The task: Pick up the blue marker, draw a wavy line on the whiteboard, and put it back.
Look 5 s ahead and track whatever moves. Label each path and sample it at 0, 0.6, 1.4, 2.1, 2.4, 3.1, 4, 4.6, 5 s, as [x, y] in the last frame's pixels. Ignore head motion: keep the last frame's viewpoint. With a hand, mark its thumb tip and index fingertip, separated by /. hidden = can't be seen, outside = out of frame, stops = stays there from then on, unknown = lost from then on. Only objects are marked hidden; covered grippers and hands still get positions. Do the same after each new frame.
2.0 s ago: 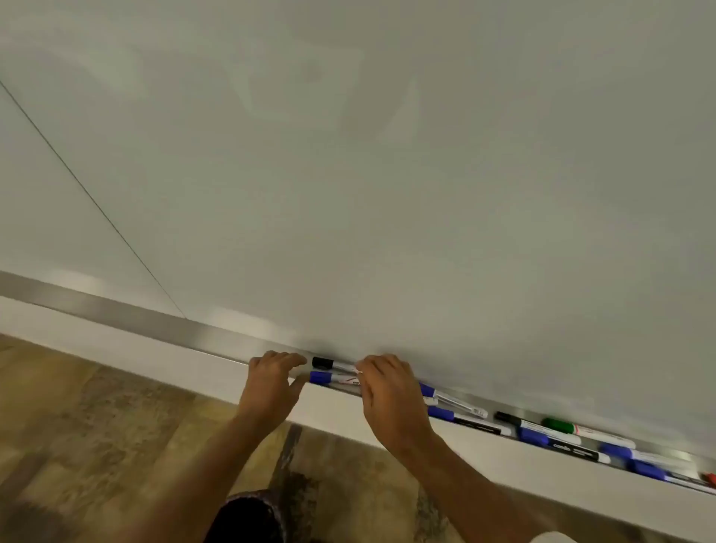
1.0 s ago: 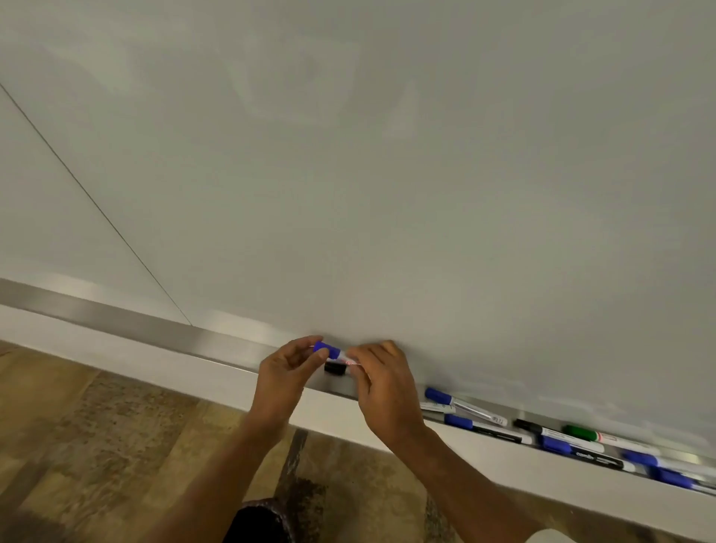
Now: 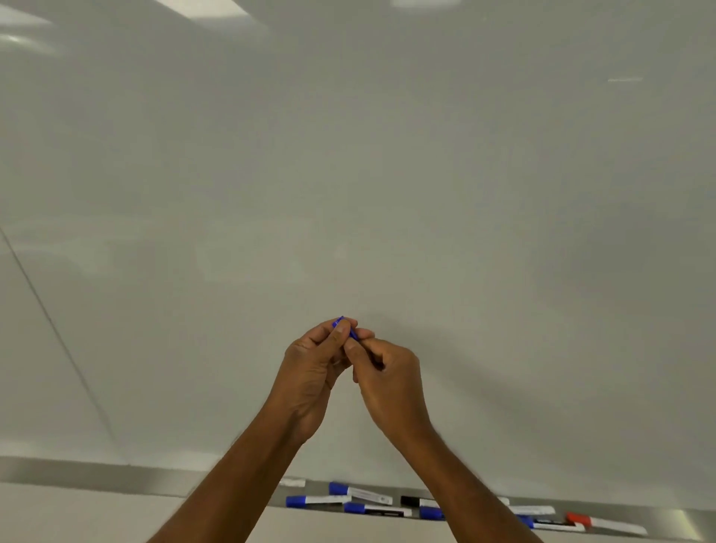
blue-capped white marker with red print: [360, 344] [460, 316] [507, 193] [527, 306] [479, 309] [459, 336] [211, 459] [196, 475] [199, 484]
left hand: [343, 327]/[358, 326] [352, 243]/[347, 218] [376, 207]/[362, 184] [365, 215]/[371, 207] [363, 238]/[380, 226] [396, 291]/[412, 276] [186, 455]/[195, 444] [175, 488]/[183, 470] [182, 490]/[190, 479]
right hand: [350, 341]/[342, 351] [457, 293]/[443, 275] [492, 170]/[494, 174] [485, 293]/[493, 291] [461, 309]/[438, 287] [451, 330]/[429, 319] [225, 463]/[229, 457] [204, 478]/[207, 470] [212, 491]/[211, 489]

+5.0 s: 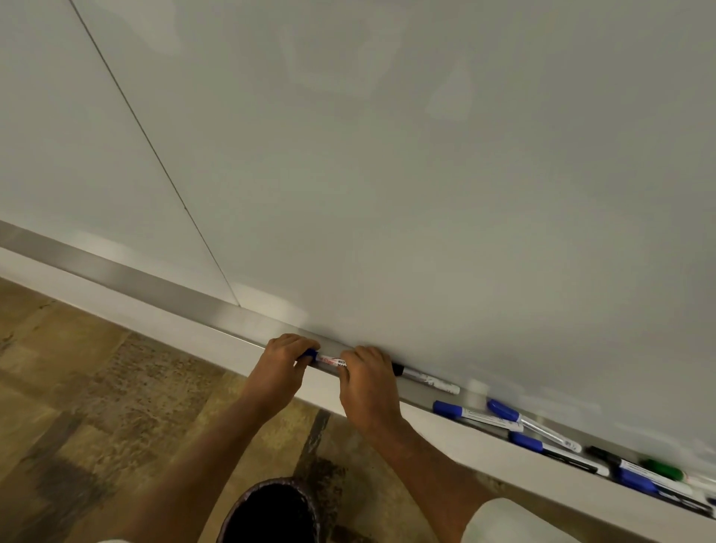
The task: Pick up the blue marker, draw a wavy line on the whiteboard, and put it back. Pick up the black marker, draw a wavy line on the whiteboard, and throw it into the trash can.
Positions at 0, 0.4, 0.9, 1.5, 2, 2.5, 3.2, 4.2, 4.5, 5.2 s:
black-capped white marker: [425, 378] [425, 378] [411, 379] [493, 369] hidden hidden hidden hidden hidden hidden
left hand: [308, 359]/[316, 349] [307, 357]/[321, 355] [310, 369]/[325, 357] [422, 331]/[437, 312] outside unknown
right hand: [343, 370]/[341, 366] [364, 369]/[361, 363] [407, 382]/[407, 379] [431, 341]/[432, 325] outside unknown

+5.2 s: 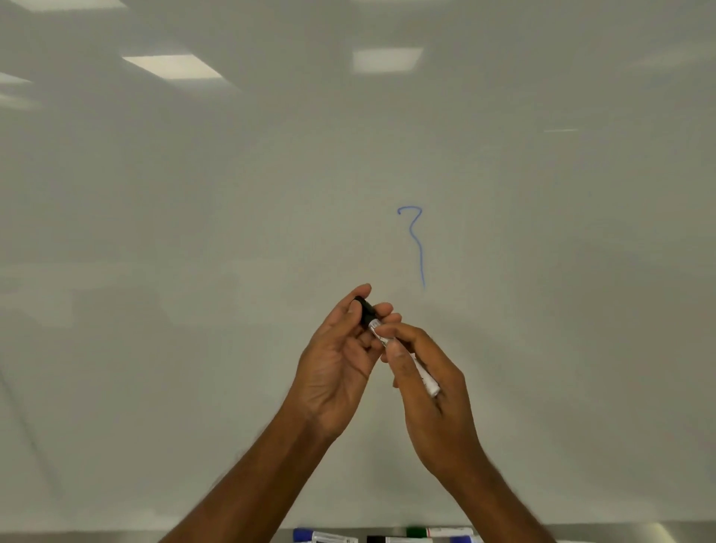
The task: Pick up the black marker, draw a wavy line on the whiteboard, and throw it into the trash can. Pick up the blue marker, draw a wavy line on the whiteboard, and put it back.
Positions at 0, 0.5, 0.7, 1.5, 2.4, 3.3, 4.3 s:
black-capped white marker: [397, 347] [389, 420] [354, 468] outside outside hidden hidden
left hand: [358, 307]/[373, 291] [342, 382]/[360, 363] [295, 429]/[321, 407] outside outside outside outside
right hand: [395, 347]/[376, 328] [384, 422]/[379, 407] [352, 486]/[351, 473] outside outside outside outside

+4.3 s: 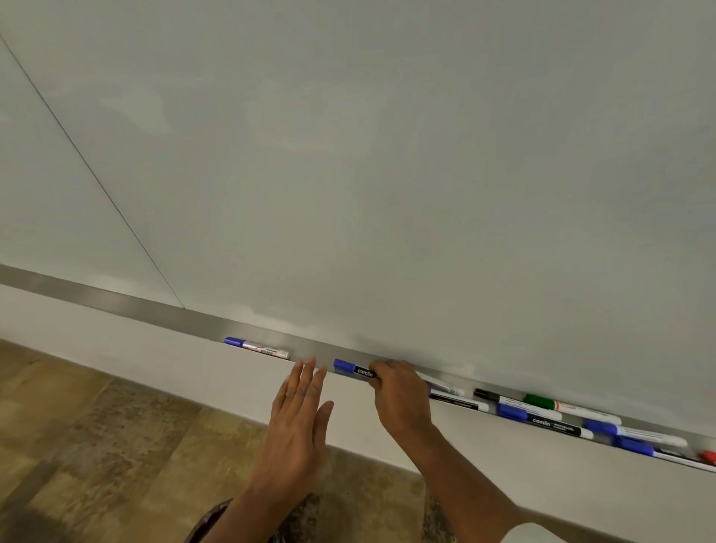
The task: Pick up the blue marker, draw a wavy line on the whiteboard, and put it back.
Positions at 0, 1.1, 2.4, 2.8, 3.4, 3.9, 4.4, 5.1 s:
blue-capped marker with black label: [373, 374] [420, 304] hidden hidden outside hidden outside [586, 163]
left hand: [326, 403]/[321, 364] [406, 276]/[428, 269] unknown
right hand: [372, 375]/[369, 374] [422, 305]/[417, 288] unknown

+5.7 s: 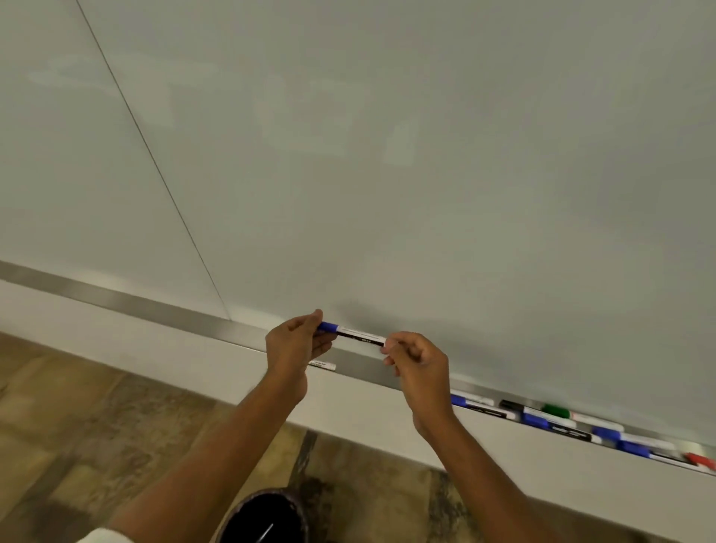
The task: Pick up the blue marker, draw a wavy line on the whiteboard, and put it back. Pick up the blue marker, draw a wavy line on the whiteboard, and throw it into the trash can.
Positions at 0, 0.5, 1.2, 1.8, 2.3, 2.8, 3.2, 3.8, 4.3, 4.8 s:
blue-capped marker with black label: [355, 336] [320, 347] [307, 354] [314, 355] [305, 353] stops
blue-capped white marker: [467, 396] [467, 396] [467, 396] [467, 396] [452, 393] [439, 381] [444, 335] [626, 270] outside outside
left hand: [319, 315]/[321, 321] [282, 346]/[287, 332] [292, 353]/[299, 346] [300, 361]/[307, 347] [371, 373]/[376, 368] [398, 377]/[401, 364] [436, 321]/[449, 311] [637, 246]/[644, 247] outside outside
right hand: [391, 346]/[387, 340] [344, 350]/[341, 351] [337, 351]/[336, 358] [381, 364]/[378, 364] [458, 392]/[456, 384] [437, 383]/[433, 370] [445, 331]/[446, 314] [645, 273]/[614, 282] outside outside

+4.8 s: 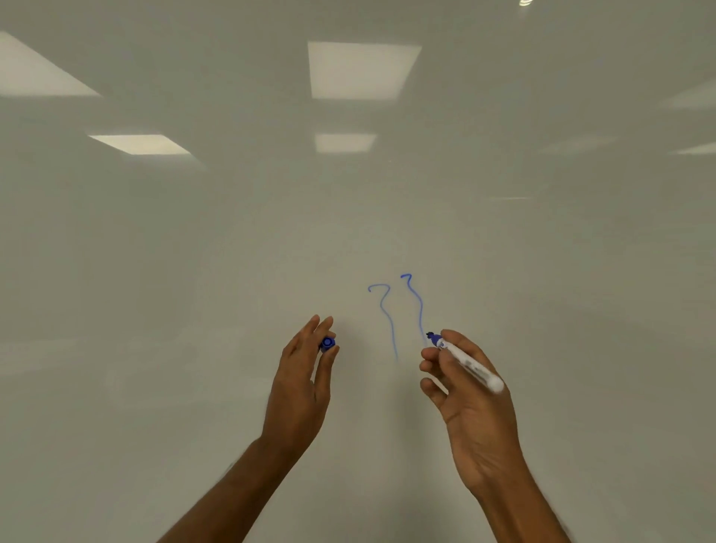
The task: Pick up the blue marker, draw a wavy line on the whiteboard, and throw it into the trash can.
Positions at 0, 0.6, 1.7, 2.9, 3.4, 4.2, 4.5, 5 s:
blue-capped white marker: [465, 362] [462, 327] [458, 413] outside outside outside outside outside
left hand: [332, 353]/[328, 321] [327, 348]/[322, 316] [329, 345]/[336, 336] outside/[284, 510] outside outside outside outside
right hand: [445, 355]/[438, 339] [451, 318]/[447, 310] [437, 406]/[440, 404] outside outside outside outside outside

